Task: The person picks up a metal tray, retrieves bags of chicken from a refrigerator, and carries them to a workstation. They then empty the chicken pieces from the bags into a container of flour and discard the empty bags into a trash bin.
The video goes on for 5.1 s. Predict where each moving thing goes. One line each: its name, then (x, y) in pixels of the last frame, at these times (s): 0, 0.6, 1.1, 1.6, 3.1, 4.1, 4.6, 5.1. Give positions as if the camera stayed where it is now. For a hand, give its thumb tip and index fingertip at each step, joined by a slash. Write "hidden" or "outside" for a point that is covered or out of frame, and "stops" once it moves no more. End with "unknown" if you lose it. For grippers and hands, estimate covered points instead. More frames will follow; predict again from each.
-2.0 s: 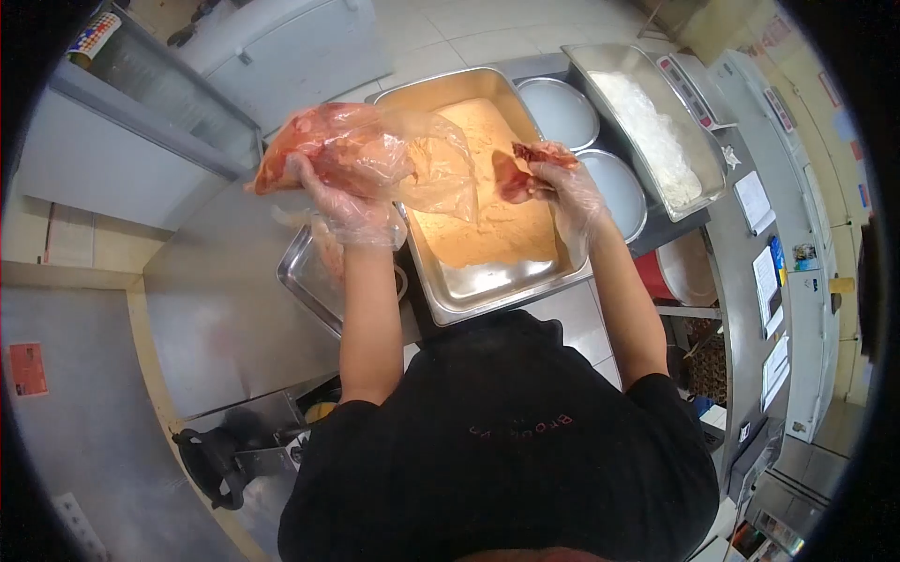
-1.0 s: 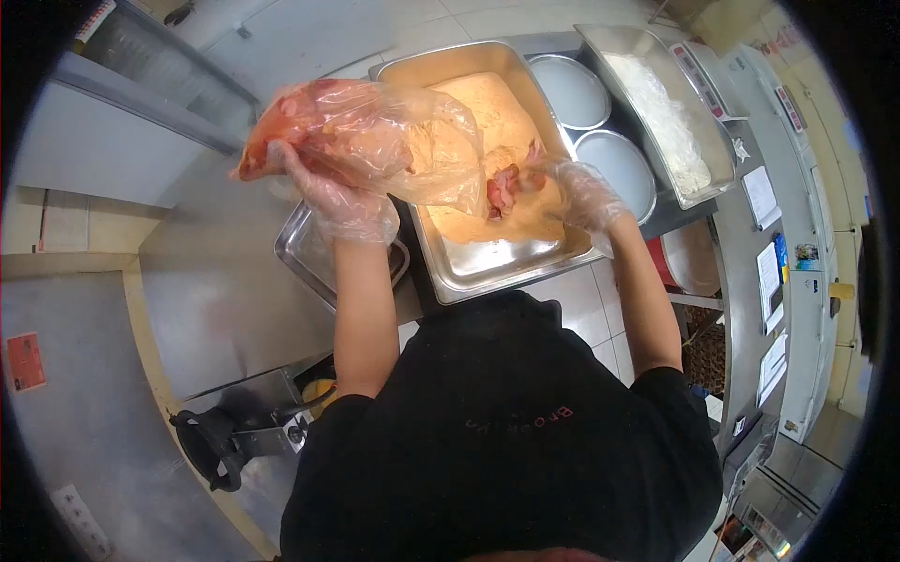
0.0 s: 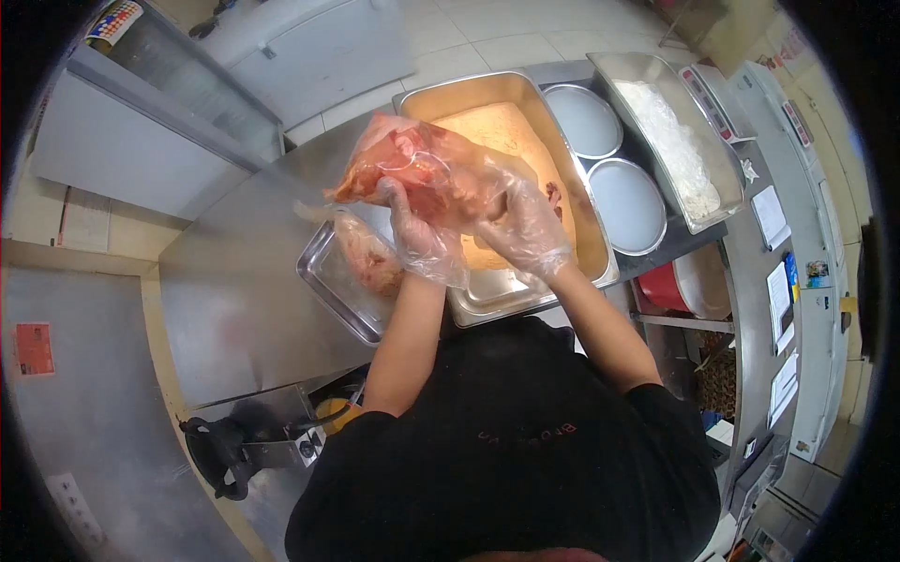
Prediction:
large clear plastic chicken bag: (433, 176) (444, 176) (447, 175) (384, 173) (380, 189) (448, 189) (453, 186) (436, 188)
raw chicken pieces: (485, 201) (512, 211) (585, 171) (544, 167) (521, 173) stops
raw chicken piece: hidden hidden hidden hidden hidden (484, 203) (485, 200) (553, 215)
left hand: (384, 185)/(405, 158) (390, 176)/(412, 155) (381, 168)/(406, 149) (298, 193)/(321, 161) (281, 208)/(312, 164) (384, 192)/(401, 163) (392, 186)/(411, 156) (359, 177)/(379, 155)
right hand: (472, 221)/(481, 171) (504, 211)/(505, 202) (600, 183)/(600, 158) (560, 169)/(553, 160) (567, 195)/(567, 165) (485, 231)/(480, 174) (473, 205)/(473, 163) (539, 222)/(542, 200)

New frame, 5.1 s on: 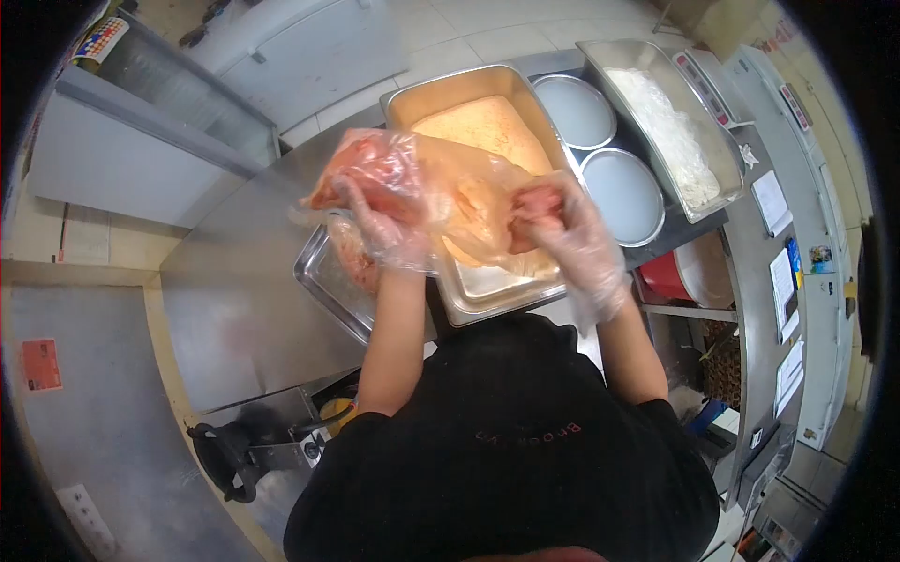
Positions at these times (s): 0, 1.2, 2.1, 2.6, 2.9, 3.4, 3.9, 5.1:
large clear plastic chicken bag: (419, 190) (406, 195) (423, 209) (405, 209) (421, 208) (453, 194) (461, 190) (438, 200)
raw chicken piece: (536, 214) (526, 161) stops
raw chicken piece: hidden hidden (502, 229) (535, 181) stops
raw chicken drumstick: hidden hidden hidden hidden hidden (451, 187) (466, 195) (474, 127)
left hand: (340, 184)/(361, 159) (322, 210)/(343, 178) (342, 204)/(368, 174) (311, 220)/(335, 182) (342, 221)/(364, 183) (426, 194)/(397, 176) (428, 177)/(408, 168) (357, 194)/(373, 180)
right hand: (522, 221)/(525, 198) (505, 233)/(491, 194) (517, 242)/(516, 214) (556, 184)/(569, 131) (494, 252)/(473, 218) (448, 207)/(453, 167) (465, 225)/(468, 181) (504, 238)/(491, 215)

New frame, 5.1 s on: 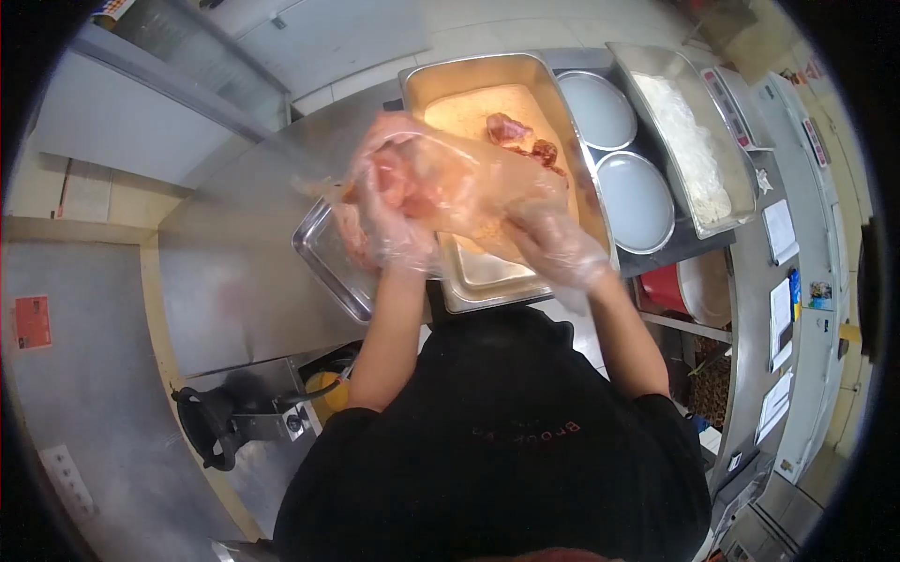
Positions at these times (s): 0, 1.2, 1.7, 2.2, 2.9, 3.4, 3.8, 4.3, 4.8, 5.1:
large clear plastic chicken bag: (450, 183) (500, 207) (470, 180) (422, 213) (417, 215) (425, 175) (437, 137) (375, 116) (457, 160) (509, 170)
raw chicken pieces: hidden (483, 207) (580, 210) (534, 138) (526, 146) (526, 113) stops
left hand: (366, 168)/(384, 155) (463, 183)/(461, 153) (418, 151)/(426, 145) (344, 200)/(349, 188) (342, 202)/(347, 189) (358, 168)/(377, 146) (399, 122)/(436, 99) (289, 129)/(302, 86) (395, 170)/(364, 141) (499, 207)/(491, 160)
right hand: (513, 230)/(502, 204) (485, 236)/(484, 194) (572, 226)/(586, 188) (543, 155)/(555, 113) (548, 149)/(542, 117) (490, 212)/(481, 194) (486, 200)/(485, 185) (550, 179)/(551, 152) (552, 165)/(538, 150) (526, 202)/(519, 172)

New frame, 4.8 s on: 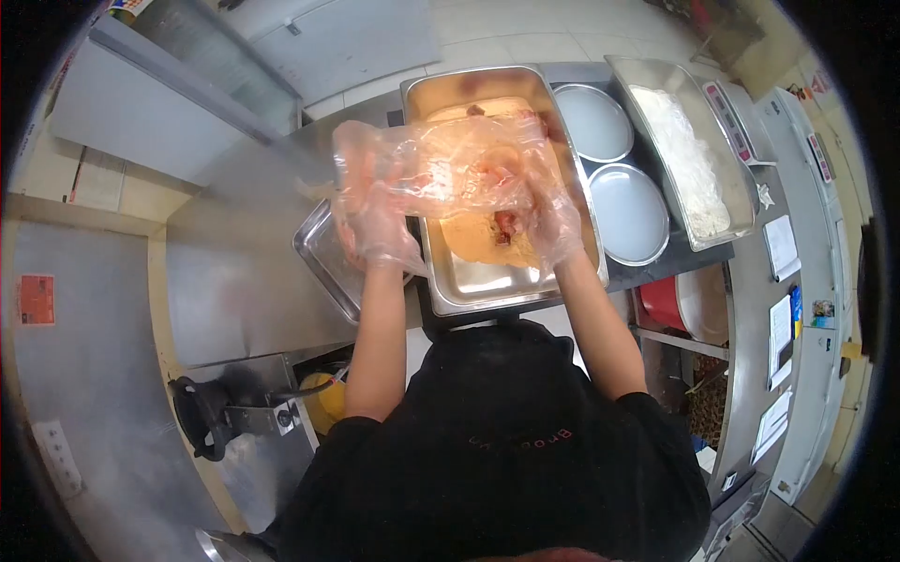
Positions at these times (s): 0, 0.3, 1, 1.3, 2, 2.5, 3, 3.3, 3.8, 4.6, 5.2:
large clear plastic chicken bag: (443, 166) (490, 176) (572, 427) (618, 523) outside outside outside outside (691, 540) hidden hidden
left hand: (383, 174)/(357, 146) (481, 211)/(474, 166) (593, 423)/(598, 392) (626, 513)/(639, 501) outside outside (607, 557)/(602, 557) outside outside outside outside
right hand: (535, 172)/(525, 158) (505, 206)/(501, 178) (580, 439)/(583, 418) (616, 537)/(623, 532) outside outside outside outside (696, 540)/(695, 536) outside outside

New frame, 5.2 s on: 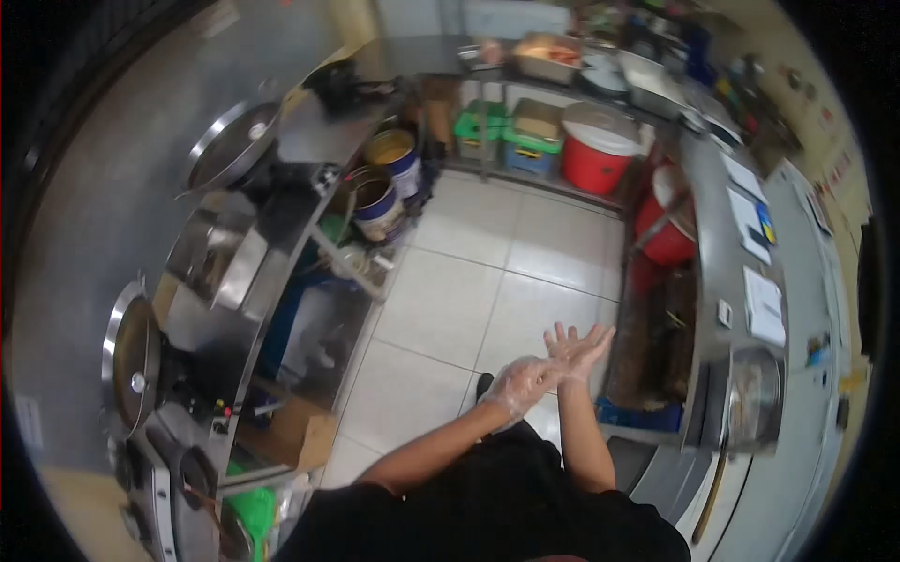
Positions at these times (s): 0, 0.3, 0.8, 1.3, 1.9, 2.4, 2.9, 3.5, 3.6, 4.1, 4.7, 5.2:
left hand: (559, 378)/(556, 373) (506, 247)/(505, 251) (467, 112)/(469, 116) (451, 72)/(452, 74) (450, 51)/(450, 56) (469, 26)/(466, 26) (476, 24)/(475, 27) stops
right hand: (616, 323)/(598, 317) (536, 187)/(537, 201) (490, 89)/(487, 90) (500, 24)/(499, 29) (479, 38)/(487, 41) (484, 20)/(483, 24) (488, 17)/(487, 22) (489, 24)/(490, 27) (488, 23)/(488, 25) (489, 23)/(490, 25) (491, 11)/(497, 15) (480, 23)/(487, 24)

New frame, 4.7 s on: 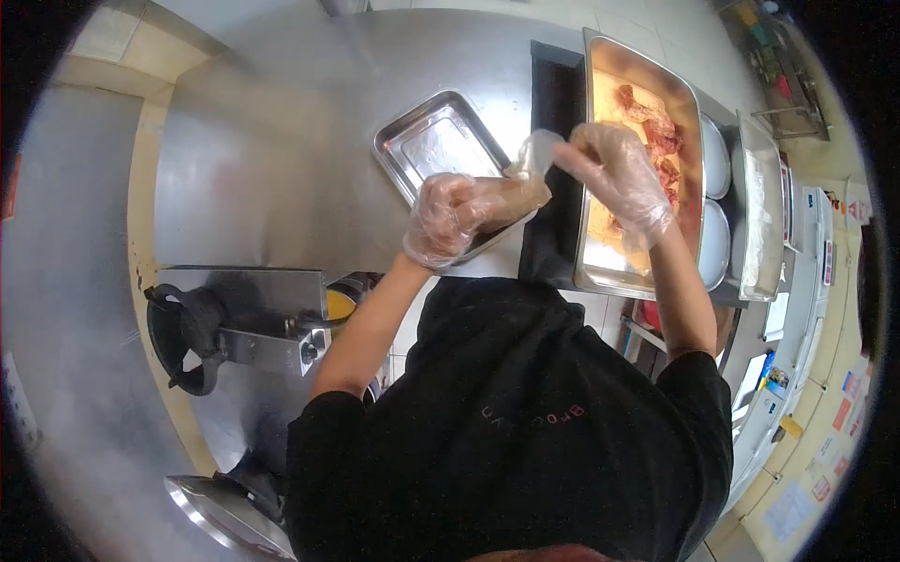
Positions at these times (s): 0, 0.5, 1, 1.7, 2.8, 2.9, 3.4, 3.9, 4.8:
small knotted plastic chicken bag: (506, 200) (493, 206) (503, 208) (502, 204) (478, 212) (477, 212) (492, 210) (681, 262) (729, 253)
left hand: (481, 208)/(490, 204) (479, 213)/(474, 196) (493, 213)/(503, 199) (488, 195)/(491, 188) (476, 169)/(475, 166) (478, 175)/(479, 178) (520, 184)/(500, 182) (764, 299)/(753, 258) (698, 150)/(693, 149)
right hand: (561, 153)/(577, 162) (503, 214)/(527, 199) (526, 207)/(532, 200) (514, 180)/(524, 181) (499, 163)/(494, 171) (496, 165)/(495, 171) (528, 159)/(516, 153) (743, 289)/(746, 274) (786, 256)/(780, 239)

